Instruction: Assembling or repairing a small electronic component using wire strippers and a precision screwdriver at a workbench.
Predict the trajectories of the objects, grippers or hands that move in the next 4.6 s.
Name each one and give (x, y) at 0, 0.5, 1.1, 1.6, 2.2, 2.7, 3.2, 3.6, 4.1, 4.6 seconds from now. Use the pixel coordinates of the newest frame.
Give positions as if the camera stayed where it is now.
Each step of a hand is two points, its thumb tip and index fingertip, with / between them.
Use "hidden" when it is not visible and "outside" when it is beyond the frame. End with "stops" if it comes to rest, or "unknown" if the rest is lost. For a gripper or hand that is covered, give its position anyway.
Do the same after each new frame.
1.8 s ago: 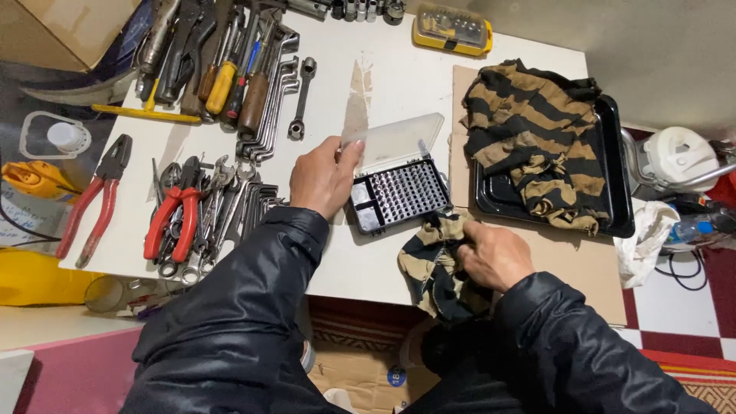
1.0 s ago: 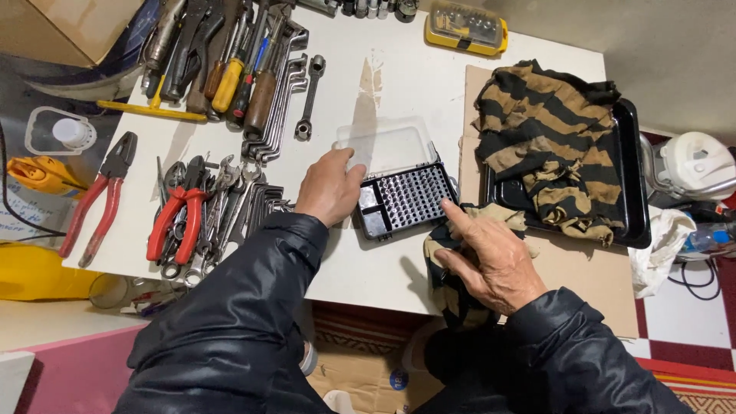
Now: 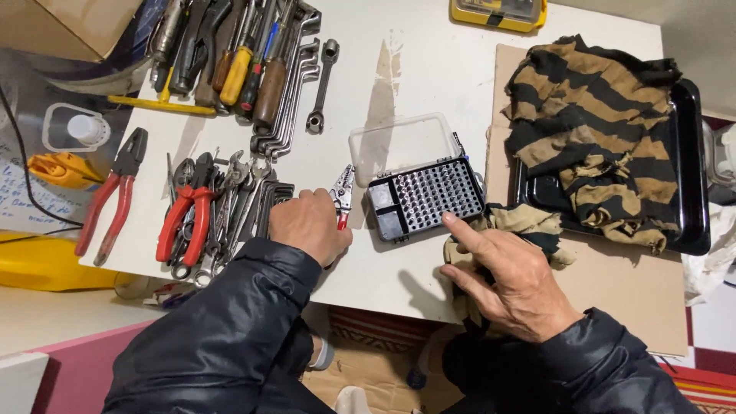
red-handled wire strippers: (340, 201) (366, 180) (439, 217) (437, 214) (401, 170) (370, 153) (380, 159) stops
left hand: (350, 230)/(317, 214) (377, 197)/(374, 189) (427, 219)/(456, 234) (428, 211)/(454, 209) (388, 169)/(410, 169) (361, 151)/(355, 138) (373, 155)/(374, 142) (374, 154)/(379, 139) stops
right hand: (447, 266)/(445, 219) (442, 261)/(443, 207) (460, 219)/(460, 203) (457, 211)/(456, 192) (476, 195)/(471, 181) (477, 200)/(475, 194) (464, 203)/(464, 199) (439, 202)/(439, 200) (433, 195)/(432, 190) (425, 194)/(427, 192)

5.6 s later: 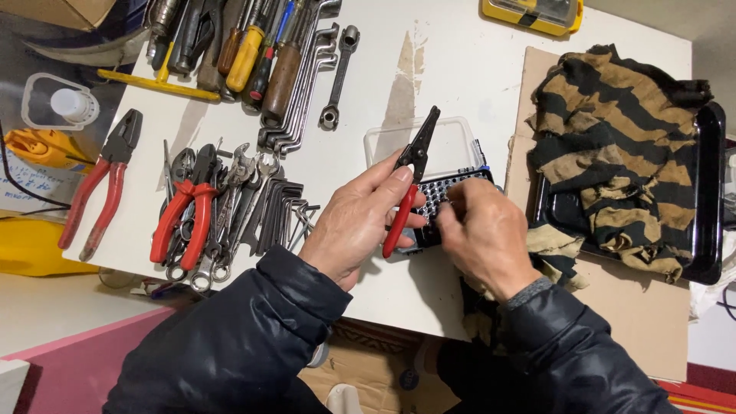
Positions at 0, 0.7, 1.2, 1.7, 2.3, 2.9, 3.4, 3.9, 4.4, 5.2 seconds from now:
red-handled wire strippers: (411, 173) (416, 176) (421, 180) (425, 185) (427, 185) (435, 184) (436, 185) (412, 168) (418, 169) (421, 165)
small silver screwdriver bit: hidden hidden hidden (458, 179) (456, 178) (456, 179) (459, 178) (472, 188) (472, 200) (482, 194)
left hand: (406, 172)/(410, 150) (411, 174)/(409, 153) (416, 179)/(414, 159) (420, 183)/(423, 164) (426, 187)/(427, 162) (436, 200)/(436, 167) (437, 205)/(439, 169) (412, 181)/(410, 154) (417, 183)/(415, 156) (418, 180)/(415, 154)
right hand: (443, 205)/(451, 203) (444, 207)/(446, 213) (446, 201)/(454, 207) (467, 182)/(468, 182) (459, 191)/(470, 173) (460, 188)/(466, 176) (458, 189)/(467, 169) (475, 190)/(473, 171) (468, 193)/(472, 187) (485, 195)/(488, 188)

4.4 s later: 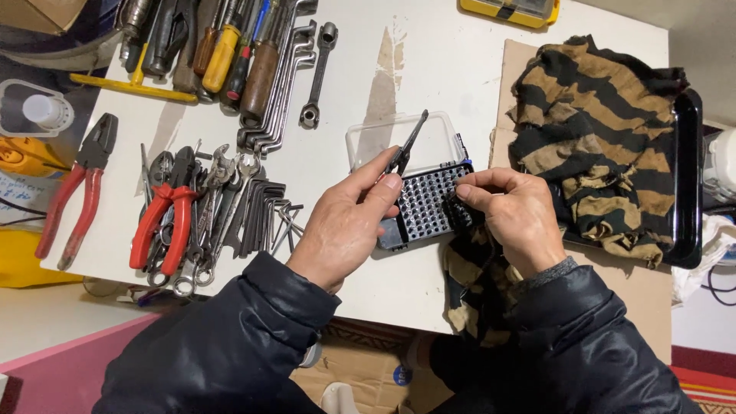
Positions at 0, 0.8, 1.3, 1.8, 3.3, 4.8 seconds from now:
small silver screwdriver bit: (454, 193) (465, 188) (474, 193) (459, 200) hidden hidden
right hand: (450, 187)/(454, 180) (468, 188)/(471, 181) (480, 196)/(480, 191) (466, 204)/(466, 201) (439, 199)/(431, 180) (434, 197)/(423, 190)

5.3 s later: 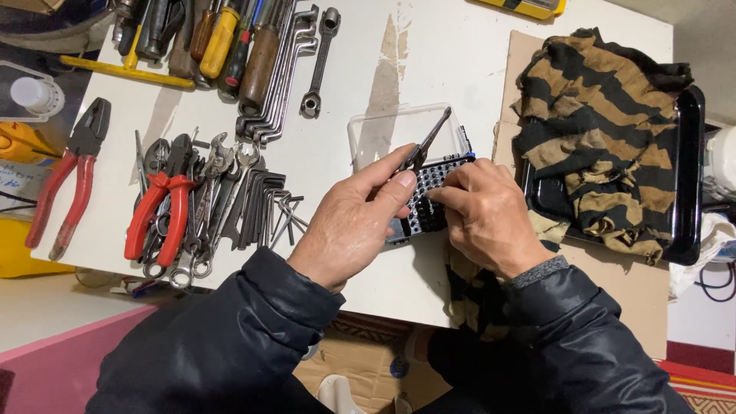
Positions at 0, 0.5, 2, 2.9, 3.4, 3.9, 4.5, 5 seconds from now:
red-handled wire strippers: (414, 160) (414, 162) (413, 161) (387, 161) (396, 166) (396, 164) (412, 174) (418, 173)
small silver screwdriver bit: hidden hidden hidden (421, 181) (425, 185) (422, 189) (436, 176) (440, 167)
left hand: (407, 176)/(413, 145) (408, 176)/(412, 149) (407, 176)/(409, 145) (404, 176)/(401, 144) (423, 190)/(415, 172) (421, 189)/(411, 175) (422, 191)/(417, 150) (425, 193)/(426, 147)
right hand: (449, 195)/(429, 193) (427, 181)/(432, 181) (423, 182)/(429, 184) (437, 179)/(434, 178) (439, 181)/(436, 181) (427, 190)/(424, 176) (448, 178)/(447, 169) (449, 175)/(447, 165)

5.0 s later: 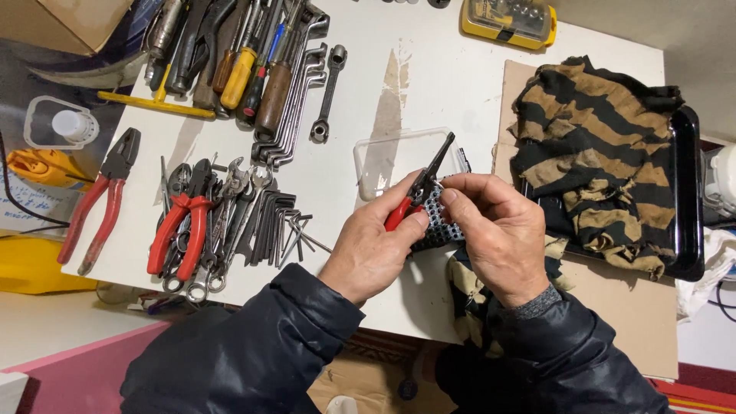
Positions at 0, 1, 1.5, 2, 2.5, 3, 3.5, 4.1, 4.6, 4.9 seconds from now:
red-handled wire strippers: (419, 192) (419, 199) (420, 199) (420, 201) (420, 201) (424, 205) (420, 202) stops
small silver screwdriver bit: (439, 186) (438, 189) (437, 191) (434, 195) (435, 195) (439, 199) (429, 199) stops
left hand: (425, 210)/(426, 168) (423, 222)/(421, 174) (424, 223)/(422, 178) (425, 223)/(424, 182) (424, 223)/(422, 183) (431, 224)/(427, 184) (416, 199)/(425, 186) (411, 197)/(421, 191) (421, 206)/(422, 190) (425, 223)/(420, 190)
right hand: (448, 193)/(446, 184) (445, 195)/(445, 183) (448, 195)/(441, 194) (441, 194)/(441, 206) (444, 193)/(444, 203) (452, 195)/(440, 216) (439, 196)/(433, 203) (451, 195)/(448, 207) (445, 197)/(441, 198) (444, 203)/(440, 206)

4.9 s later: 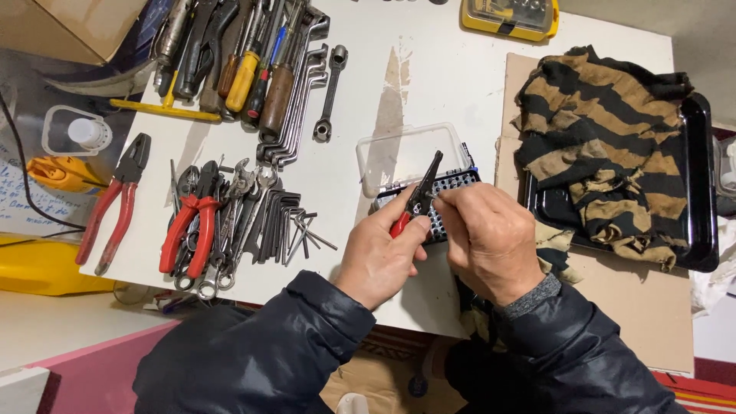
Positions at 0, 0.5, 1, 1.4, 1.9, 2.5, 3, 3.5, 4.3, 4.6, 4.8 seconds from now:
red-handled wire strippers: (417, 204) (416, 200) (418, 201) (421, 201) (425, 202) (412, 215) (413, 197) (395, 201) (412, 230) (403, 200) (404, 193)
black bit case with clear lid: (425, 192) (425, 192) (425, 192) (425, 192) (425, 192) (425, 192) (425, 192) (425, 192) (436, 178) (430, 183) (430, 183)
blue precision screwdriver: (474, 168) (474, 168) (474, 168) (474, 168) (474, 168) (474, 168) (474, 168) (474, 171) (526, 156) (482, 234) (474, 244)
left hand: (425, 219)/(420, 187) (418, 217)/(417, 179) (423, 217)/(422, 175) (422, 220)/(421, 175) (437, 224)/(426, 174) (426, 201)/(423, 202) (418, 176)/(417, 179) (402, 176)/(400, 182) (426, 192)/(426, 198) (413, 186)/(408, 176) (418, 188)/(415, 169)
right hand: (443, 199)/(438, 202) (444, 190)/(442, 203) (440, 197)/(438, 206) (444, 187)/(436, 209) (445, 188)/(432, 214) (423, 194)/(427, 206) (498, 178)/(500, 170) (479, 172)/(483, 169) (526, 130)/(530, 126) (482, 216)/(479, 209) (468, 240)/(470, 228)

